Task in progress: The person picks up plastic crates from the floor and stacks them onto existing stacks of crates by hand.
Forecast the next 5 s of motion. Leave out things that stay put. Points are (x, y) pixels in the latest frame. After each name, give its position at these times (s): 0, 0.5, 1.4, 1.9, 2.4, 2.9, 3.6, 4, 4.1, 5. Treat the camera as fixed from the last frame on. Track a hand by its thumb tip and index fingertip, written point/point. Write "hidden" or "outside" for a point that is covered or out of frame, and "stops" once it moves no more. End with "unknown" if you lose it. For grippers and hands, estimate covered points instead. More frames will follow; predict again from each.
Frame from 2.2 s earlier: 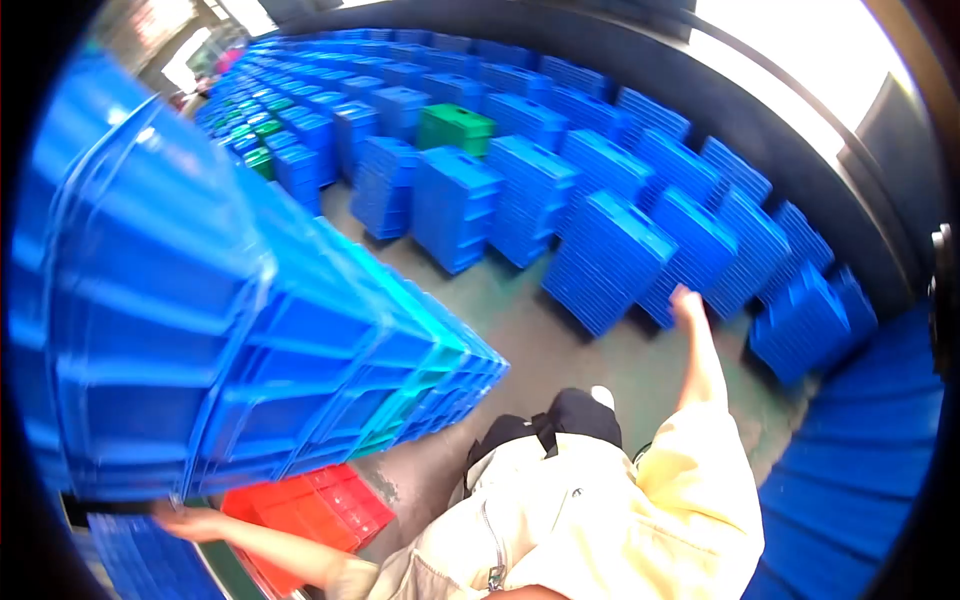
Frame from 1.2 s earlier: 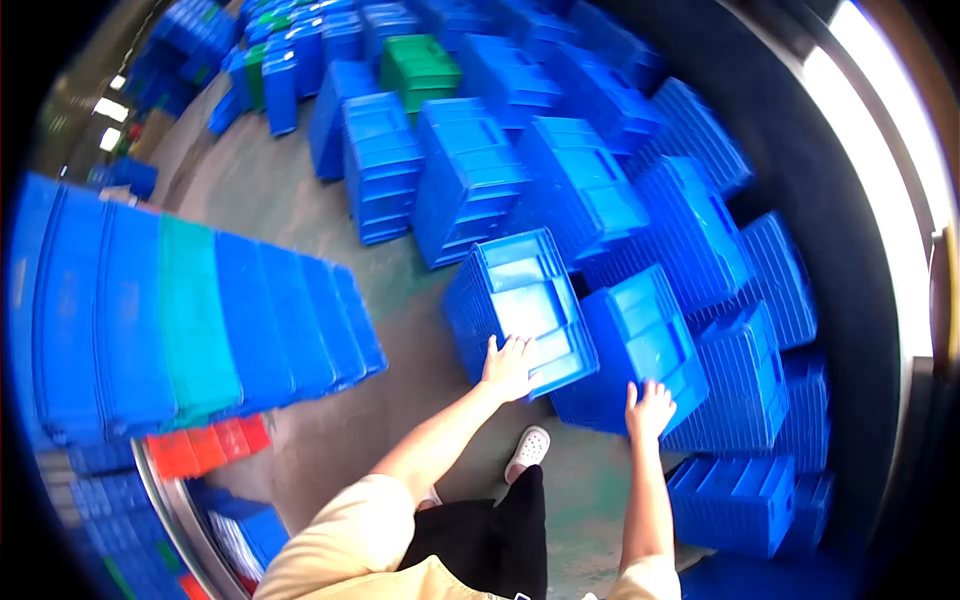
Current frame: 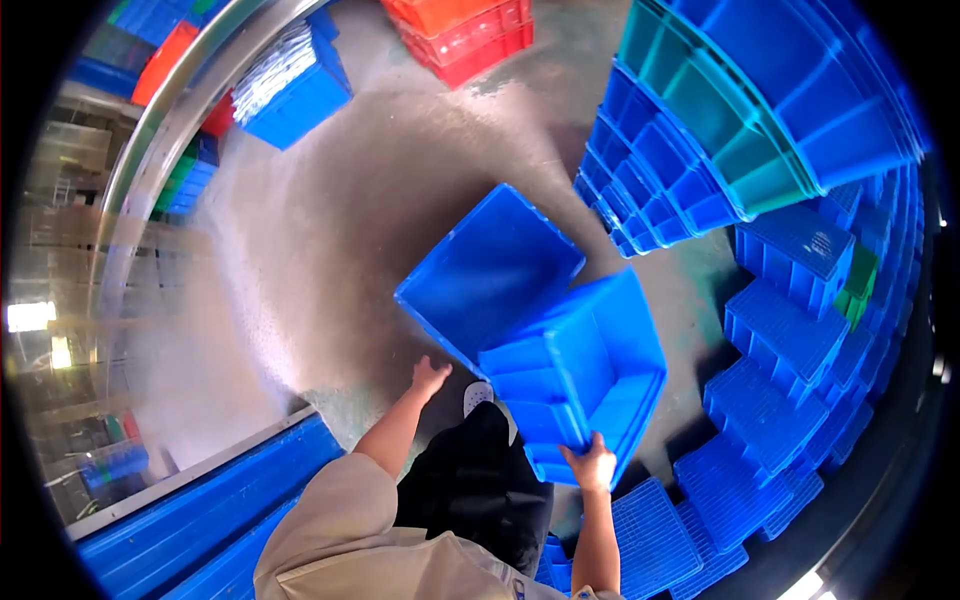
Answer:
blue plastic crate: (578, 378) (471, 289) (431, 257) (438, 271) (435, 246) stops
blue plastic crate: (648, 540) (648, 540) (648, 540) (648, 540) (648, 540) (648, 540) (612, 488) (530, 393) (499, 363) (462, 329)
blue plastic crate: (554, 567) (554, 567) (554, 567) (554, 567) (554, 567) (554, 567) (537, 597) (566, 575) (570, 569) (427, 326)
left hand: (451, 371)/(429, 357) (440, 374)/(439, 372) (433, 339)/(434, 342) (440, 352)/(438, 361) (519, 471)/(533, 443) outside (630, 528)/(630, 511) (442, 458)/(441, 442) (419, 448)/(419, 432) (320, 384)/(337, 379)
right hand: (562, 448)/(590, 441) (448, 405)/(450, 387) (580, 480)/(587, 474) (567, 524)/(573, 523) (507, 597)/(508, 598) outside outside outside outside/(537, 599) (414, 467)/(429, 455)

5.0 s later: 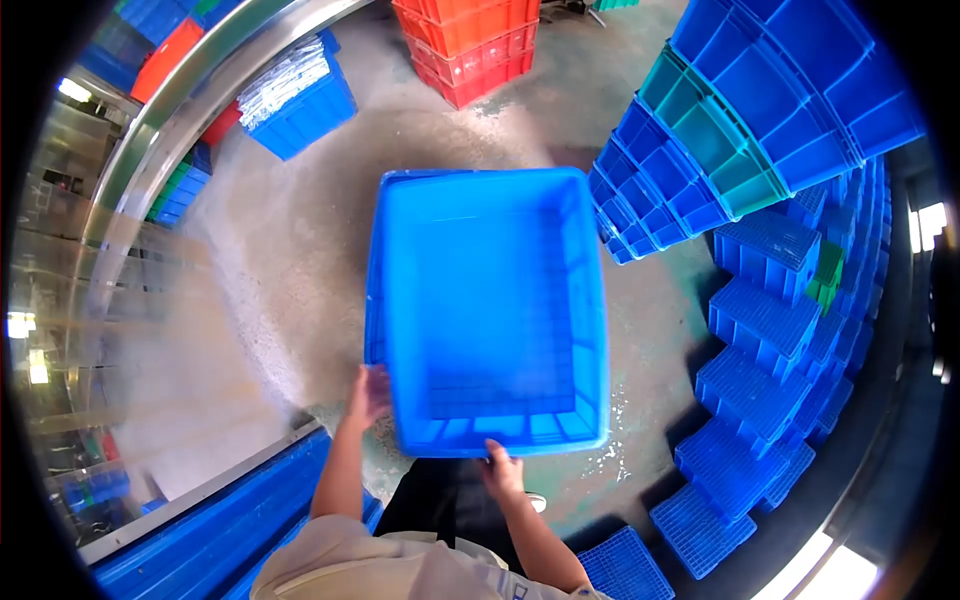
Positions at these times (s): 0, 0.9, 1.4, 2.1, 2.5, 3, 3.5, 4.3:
blue plastic crate: (492, 312) (444, 268) (510, 346) stops
blue plastic crate: (702, 528) (702, 528) (702, 528) outside outside outside (445, 552) (276, 462)
blue plastic crate: (622, 570) (622, 570) (622, 570) outside outside outside outside (373, 268)
left hand: (382, 375)/(390, 372) (347, 336)/(330, 308) (461, 455)/(458, 437) outside (620, 587)/(619, 574) outside/(658, 595) (383, 525)/(394, 499) (395, 466)/(385, 437)
right hand: (491, 442)/(499, 431) (561, 499)/(555, 495) outside outside outside outside outside (339, 583)/(334, 538)

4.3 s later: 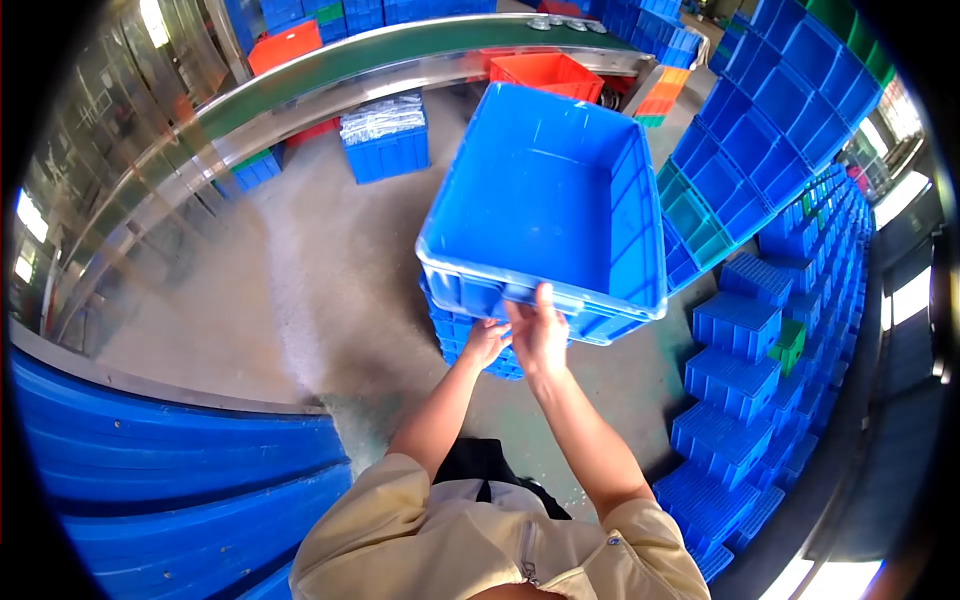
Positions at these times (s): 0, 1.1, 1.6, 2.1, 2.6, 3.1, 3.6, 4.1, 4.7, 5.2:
blue plastic crate: (483, 369) hidden hidden (627, 417) (652, 413) (559, 377) stops
blue plastic crate: (462, 352) hidden hidden (542, 380) (570, 382) (569, 365) stops
blue plastic crate: (456, 333) (539, 365) (597, 357) (532, 371) (585, 376) (584, 354) stops
blue plastic crate: (450, 312) (527, 347) (601, 342) (589, 366) (598, 366) (589, 330) stops
blue plastic crate: (447, 294) (563, 332) (638, 332) (656, 373) (673, 375) (622, 370) stops
blue plastic crate: (543, 210) (609, 230) (625, 249) (705, 293) (668, 295) (829, 487) stops
blue plastic crate: (702, 502) (702, 502) (702, 502) (702, 502) (702, 502) (702, 502) (702, 502) (702, 502) (678, 522) (659, 483)
blue plastic crate: (676, 564) (676, 564) (676, 564) (676, 564) (676, 564) (676, 564) (676, 564) (676, 564) (652, 593) (648, 572)
left hand: (513, 326)/(511, 307) (523, 338)/(511, 322) (525, 364)/(525, 350) (559, 337)/(560, 332) (534, 385)/(533, 361) (531, 374)/(520, 342) (612, 496)/(626, 472) (723, 545)/(742, 531) (700, 552)/(714, 548) (700, 514)/(708, 498)
right hand: (547, 287)/(537, 280) (622, 295)/(622, 292) (641, 326)/(641, 320) (681, 345)/(678, 343) (667, 359)/(662, 346) (645, 369)/(643, 366) (645, 592)/(638, 597) outside outside (663, 588)/(664, 597)

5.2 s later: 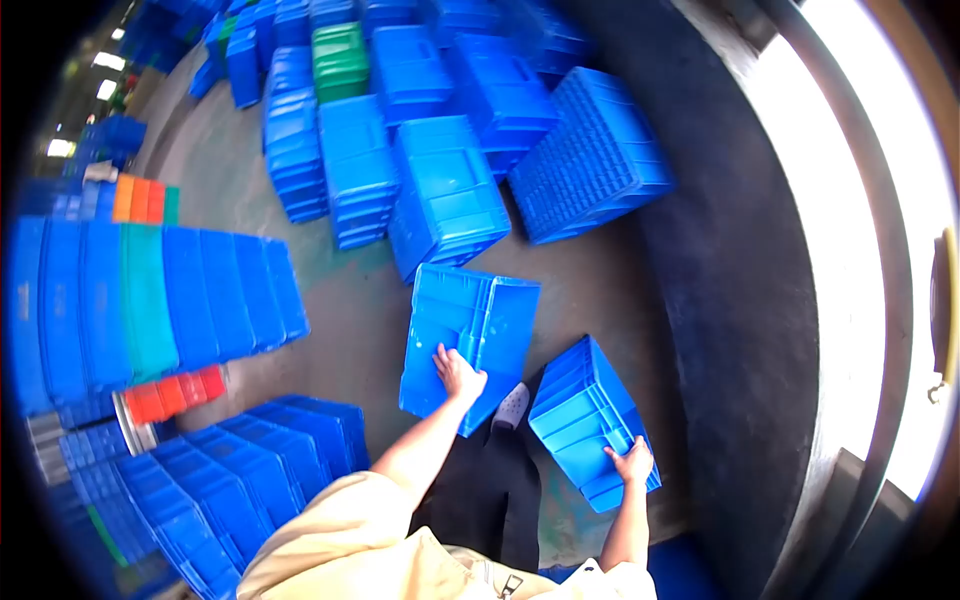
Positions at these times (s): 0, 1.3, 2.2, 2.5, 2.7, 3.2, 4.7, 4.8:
blue plastic crate: (162, 528) hidden (193, 584) (193, 567) (189, 547) (189, 523) stops
blue plastic crate: (468, 345) (161, 557) hidden hidden hidden hidden (153, 544) (153, 544)
blue plastic crate: (591, 423) (77, 394) (126, 574) (122, 566) (122, 561) (117, 557) (106, 555) (106, 555)
left hand: (478, 374)/(451, 355) outside outside outside (170, 595)/(162, 592) (173, 594)/(163, 591) (347, 560)/(343, 553) (361, 549)/(363, 544)

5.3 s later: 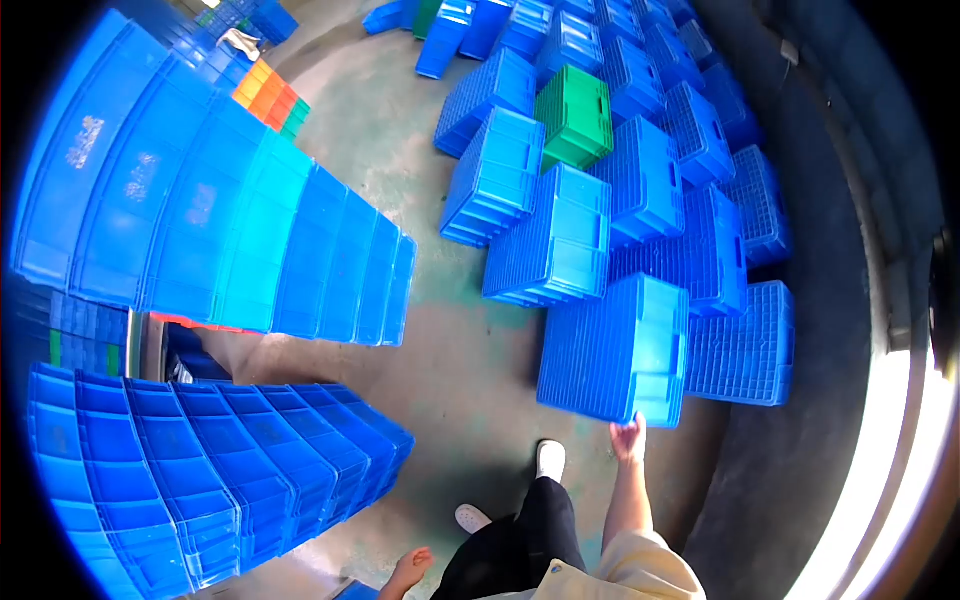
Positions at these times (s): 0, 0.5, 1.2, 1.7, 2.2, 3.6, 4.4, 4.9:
blue plastic crate: (615, 351) (578, 410) hidden hidden hidden hidden hidden hidden
blue plastic crate: (492, 177) (492, 177) (492, 177) (492, 177) (492, 177) (492, 177) (478, 191) (434, 216)
blue plastic crate: (549, 237) (549, 237) (549, 237) (549, 237) (549, 237) (549, 237) (543, 249) (521, 261)
left hand: (432, 559)/(428, 550) (357, 546)/(308, 481) unknown
right hand: (640, 413)/(631, 419) (587, 590)/(586, 572) unknown

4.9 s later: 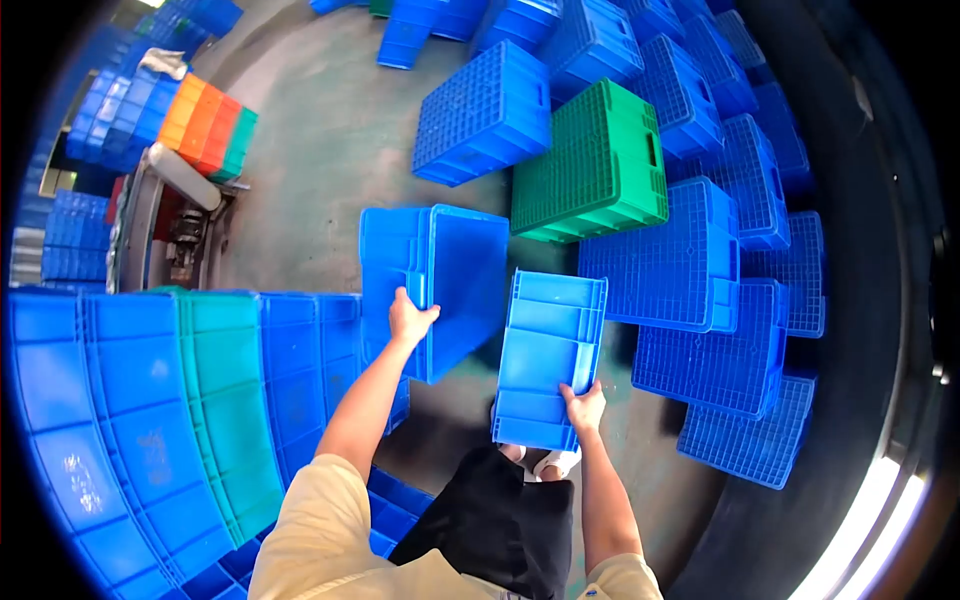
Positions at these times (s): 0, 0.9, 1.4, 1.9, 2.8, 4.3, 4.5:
blue plastic crate: (432, 289) (522, 527) (541, 529) (548, 526) (525, 599) hidden hidden
blue plastic crate: (549, 360) (508, 476) (501, 483) (523, 454) outside hidden hidden
left hand: (439, 308)/(411, 297) (530, 553)/(520, 540) (524, 551)/(531, 545) (465, 542)/(449, 535) outside unknown
right hand: (564, 385)/(589, 382) (521, 535)/(520, 522) (523, 550)/(508, 530) (581, 525)/(581, 514) outside unknown

